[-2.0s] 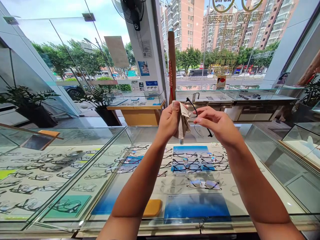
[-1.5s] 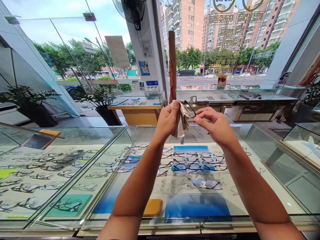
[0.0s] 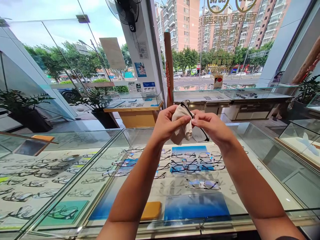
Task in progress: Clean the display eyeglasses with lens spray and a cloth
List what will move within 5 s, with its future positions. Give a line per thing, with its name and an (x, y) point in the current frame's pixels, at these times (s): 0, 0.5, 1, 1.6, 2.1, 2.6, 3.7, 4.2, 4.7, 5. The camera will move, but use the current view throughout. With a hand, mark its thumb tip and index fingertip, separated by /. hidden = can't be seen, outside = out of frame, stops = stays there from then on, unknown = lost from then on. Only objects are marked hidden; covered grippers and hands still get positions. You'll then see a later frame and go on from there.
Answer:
black browline eyeglasses: (194, 122) (194, 122) (192, 125) (204, 111) (203, 116) (195, 105) (188, 98) (190, 97) (193, 99) (195, 101)
beige cleaning cloth: (182, 125) (181, 125) (182, 122) (162, 110) (175, 119) (163, 115) (155, 113) (156, 112) (158, 113) (159, 114)
left hand: (192, 118)/(187, 116) (190, 117)/(187, 118) (182, 105)/(181, 117) (176, 107)/(170, 114) (199, 125)/(189, 96) (189, 114)/(170, 90) (181, 109)/(162, 89) (182, 108)/(167, 92) (184, 109)/(169, 91) (186, 112)/(171, 94)
right hand: (191, 122)/(193, 130) (192, 120)/(193, 128) (188, 125)/(188, 132) (205, 110)/(204, 119) (203, 115)/(202, 126) (240, 100)/(246, 105) (207, 110)/(218, 95) (221, 104)/(225, 107) (215, 107)/(221, 106) (217, 107)/(222, 107)

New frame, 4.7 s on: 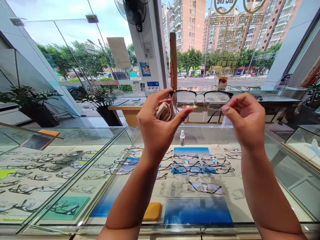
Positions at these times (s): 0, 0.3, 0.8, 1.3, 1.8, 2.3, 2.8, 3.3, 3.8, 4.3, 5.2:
black browline eyeglasses: (200, 99) (202, 100) (202, 101) (201, 106) (200, 106) (206, 103) (208, 102) (200, 100) (197, 101) (200, 101) (205, 101)
beige cleaning cloth: (164, 111) (164, 113) (164, 113) (160, 112) (159, 111) (168, 117) (169, 118) (164, 110) (165, 108) (167, 110) (175, 113)
left hand: (191, 109)/(176, 89) (193, 111)/(178, 92) (194, 112)/(178, 95) (191, 117)/(176, 94) (190, 116)/(176, 94) (199, 114)/(180, 97) (203, 116)/(182, 97) (193, 110)/(177, 94) (189, 110)/(179, 94) (193, 110)/(177, 95) (198, 111)/(183, 90)
right hand: (223, 107)/(229, 107) (225, 108)/(230, 108) (220, 111)/(227, 110) (223, 122)/(231, 117) (225, 120)/(232, 118) (225, 109)/(231, 110) (222, 105)/(231, 109) (224, 104)/(232, 110) (224, 105)/(231, 113) (219, 106)/(226, 112) (233, 101)/(234, 109)

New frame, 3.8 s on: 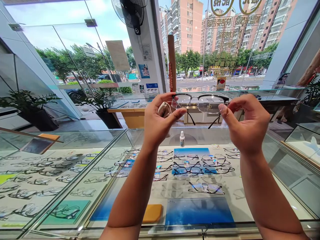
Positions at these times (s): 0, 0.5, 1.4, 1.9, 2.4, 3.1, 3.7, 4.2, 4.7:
black browline eyeglasses: (195, 102) (198, 102) (203, 103) (203, 104) (198, 101) (201, 102) (200, 104) (203, 101) (213, 108)
beige cleaning cloth: (163, 110) (166, 112) (174, 115) (174, 117) (170, 117) (173, 119) (169, 118) (184, 135) (190, 145)
left hand: (188, 111)/(177, 96) (191, 111)/(176, 97) (197, 112)/(181, 92) (197, 113)/(178, 92) (192, 112)/(171, 92) (196, 114)/(174, 93) (196, 112)/(174, 94) (188, 105)/(191, 103) (204, 111)/(209, 125)
right hand: (221, 105)/(228, 113) (217, 107)/(224, 112) (230, 102)/(232, 109) (228, 102)/(230, 108) (233, 97)/(218, 95) (230, 98)/(217, 98) (228, 100)/(218, 104) (215, 112)/(212, 104) (211, 120)/(210, 118)

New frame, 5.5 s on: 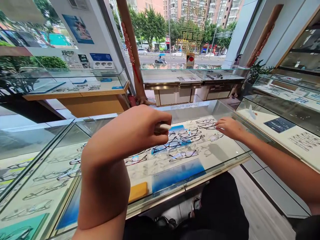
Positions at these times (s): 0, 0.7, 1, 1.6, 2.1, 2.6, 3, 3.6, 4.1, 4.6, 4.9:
beige cleaning cloth: (165, 127) (165, 125) (166, 125) (165, 124) (165, 125) (168, 122) (147, 119) (149, 131) (150, 130) (151, 130) (147, 128)
thin metal-rimmed eyeglasses: (206, 125) (206, 125) (206, 125) (206, 125) (204, 124) (208, 114) (176, 112) (164, 128) (165, 129) (166, 129) (168, 128)
left hand: (165, 136)/(158, 137) (166, 133)/(161, 134) (167, 133)/(161, 134) (166, 132)/(160, 133) (168, 133)/(161, 134) (170, 129)/(167, 131) (160, 105)/(156, 112) (164, 127)/(161, 127) (165, 127)/(161, 127) (166, 127)/(163, 128) (162, 125)/(160, 127)
right hand: (216, 128)/(216, 130) (219, 134)/(217, 134) (217, 135)/(218, 136) (215, 134)/(216, 135) (211, 124)/(210, 124) (212, 114)/(211, 115) (181, 114)/(174, 113) (170, 133)/(162, 129) (168, 127)/(166, 128) (170, 127)/(170, 130) (172, 127)/(174, 129)

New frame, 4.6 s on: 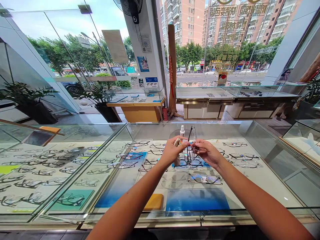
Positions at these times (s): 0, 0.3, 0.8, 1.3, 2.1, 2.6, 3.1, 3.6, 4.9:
beige cleaning cloth: (177, 142) (174, 140) (170, 136) (175, 136) (180, 137) (182, 132) (166, 135) hidden hidden
thin metal-rimmed eyeglasses: (191, 145) (193, 143) (191, 145) (197, 140) (219, 123) (219, 124) (211, 132) (200, 139) (193, 145)
small lens spray bottle: (182, 133) (182, 133) (182, 133) (182, 133) (182, 133) (183, 127) (170, 138) (172, 149) (177, 146)
left hand: (191, 143)/(188, 143) (187, 140)/(185, 140) (174, 134)/(175, 132) (190, 149)/(192, 146) (184, 137)/(186, 135) (184, 133)/(187, 129) (176, 133)/(170, 127) (170, 130)/(177, 144) (185, 141)/(179, 151)
right hand: (195, 143)/(195, 146) (197, 143)/(198, 145) (194, 147)/(197, 149) (201, 138)/(203, 141) (224, 123)/(223, 124) (223, 123)/(223, 124) (211, 131)/(210, 131) (197, 141)/(198, 143) (192, 148)/(193, 151)

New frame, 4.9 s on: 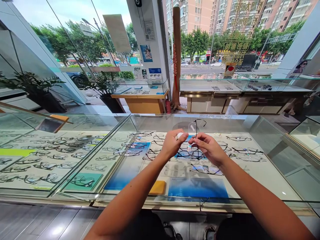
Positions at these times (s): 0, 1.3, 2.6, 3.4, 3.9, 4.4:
beige cleaning cloth: hidden hidden (182, 110) (190, 119) (190, 120) (193, 118)
thin metal-rimmed eyeglasses: (195, 137) (212, 122) (217, 122) (211, 96) (215, 98) (212, 98)
small lens spray bottle: (180, 137) (182, 117) (190, 128) hidden hidden hidden
left hand: (188, 133)/(181, 142) (186, 119)/(185, 120) (185, 98)/(181, 96) (198, 99)/(193, 99) (198, 97)/(194, 100) (198, 106)/(195, 97)
right hand: (194, 140)/(195, 142) (209, 124)/(209, 125) (216, 120)/(216, 122) (208, 103)/(213, 104) (214, 102)/(216, 102) (210, 100)/(212, 102)

